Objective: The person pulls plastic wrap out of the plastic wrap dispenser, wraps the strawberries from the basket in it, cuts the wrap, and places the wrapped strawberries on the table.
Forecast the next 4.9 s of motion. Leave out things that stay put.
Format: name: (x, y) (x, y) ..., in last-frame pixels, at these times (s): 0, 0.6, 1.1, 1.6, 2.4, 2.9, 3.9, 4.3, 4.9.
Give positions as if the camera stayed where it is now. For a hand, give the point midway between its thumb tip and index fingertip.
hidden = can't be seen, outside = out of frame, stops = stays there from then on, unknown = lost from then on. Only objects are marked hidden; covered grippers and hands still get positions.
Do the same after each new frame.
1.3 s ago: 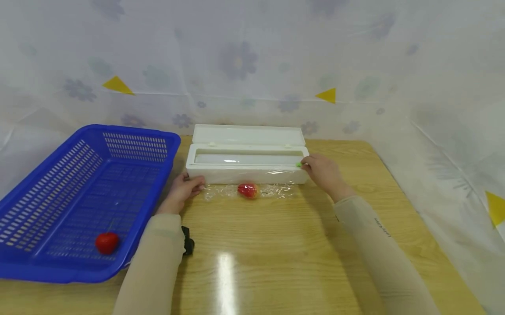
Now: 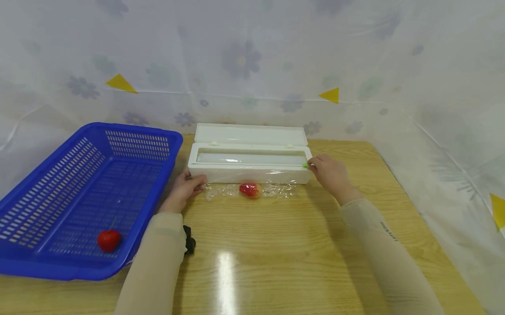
red and yellow strawberry: (250, 190) (250, 190) (250, 190) (250, 190) (252, 189) (251, 195) (255, 184) (257, 177) (256, 173)
clear plastic wrap sheet: (251, 190) (251, 188) (249, 187) (247, 189) (252, 189) (251, 194) (255, 186) (257, 179) (259, 175)
left hand: (203, 175) (203, 176) (201, 176) (210, 183) (242, 187) (242, 194) (249, 179) (254, 173) (252, 165)
right hand: (312, 167) (312, 165) (288, 171) (287, 185) (267, 190) (261, 191) (263, 192) (267, 183) (274, 178)

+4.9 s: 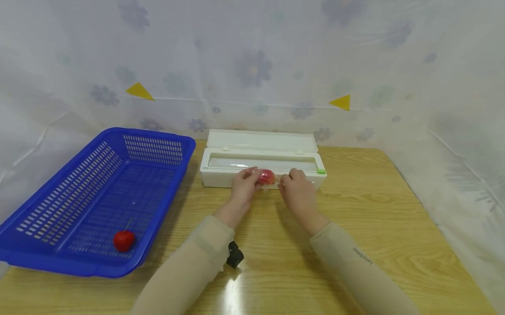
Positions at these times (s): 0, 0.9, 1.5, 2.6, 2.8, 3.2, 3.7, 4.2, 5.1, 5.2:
red and yellow strawberry: (267, 178) (272, 170) (275, 182) (270, 176) (270, 175) (310, 166) (347, 184) (345, 189) stops
clear plastic wrap sheet: (269, 179) (273, 175) (275, 178) (270, 174) (270, 174) (310, 165) (347, 183) (345, 189) stops
left hand: (262, 169) (266, 169) (274, 176) (270, 174) (270, 175) (260, 168) (218, 159) (218, 157) stops
right hand: (284, 182) (286, 167) (276, 163) (275, 171) (275, 173) (315, 167) (353, 181) (351, 191) (308, 168) (308, 169)

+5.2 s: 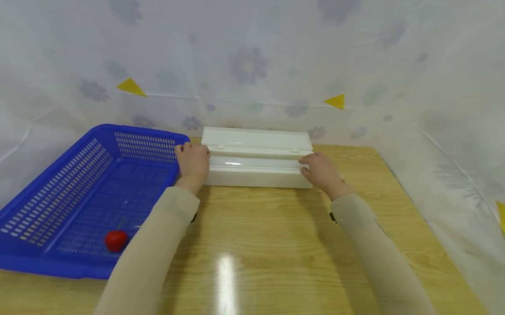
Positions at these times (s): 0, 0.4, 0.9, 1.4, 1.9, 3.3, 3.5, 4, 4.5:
clear plastic wrap sheet: hidden (255, 161) (256, 159) (256, 157) (257, 155) (262, 149) (262, 150) (263, 159) (263, 184)
left hand: (211, 152) (209, 153) (207, 150) (206, 148) (205, 145) (199, 131) (197, 131) (192, 143) (197, 190)
right hand: (302, 167) (304, 163) (308, 155) (310, 151) (313, 148) (334, 135) (339, 135) (348, 152) (337, 210)

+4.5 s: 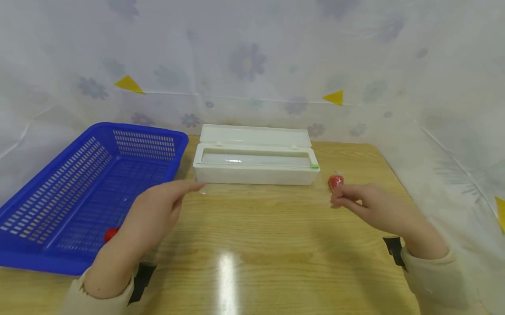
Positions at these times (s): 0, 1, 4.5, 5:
clear plastic wrap sheet: (262, 181) (256, 205) stops
left hand: (196, 187) (211, 241) unknown
right hand: (336, 206) (308, 243) stops

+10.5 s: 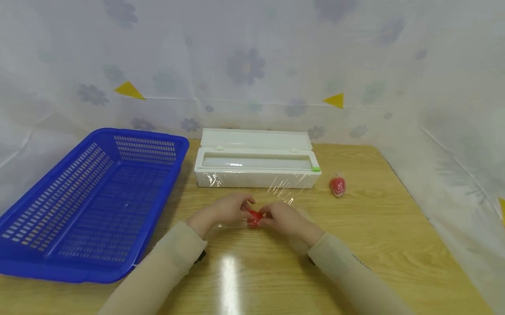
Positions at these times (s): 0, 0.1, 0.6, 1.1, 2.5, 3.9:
red strawberry: (253, 218) (253, 219) (249, 216) (247, 212) (250, 206) (250, 198)
clear plastic wrap sheet: (257, 200) (256, 201) (255, 200) (254, 198) (254, 194) (255, 190)
left hand: (257, 210) (256, 208) (254, 219) (253, 214) (241, 210) (244, 201)
right hand: (260, 222) (261, 222) (261, 219) (254, 222) (251, 210) (252, 200)

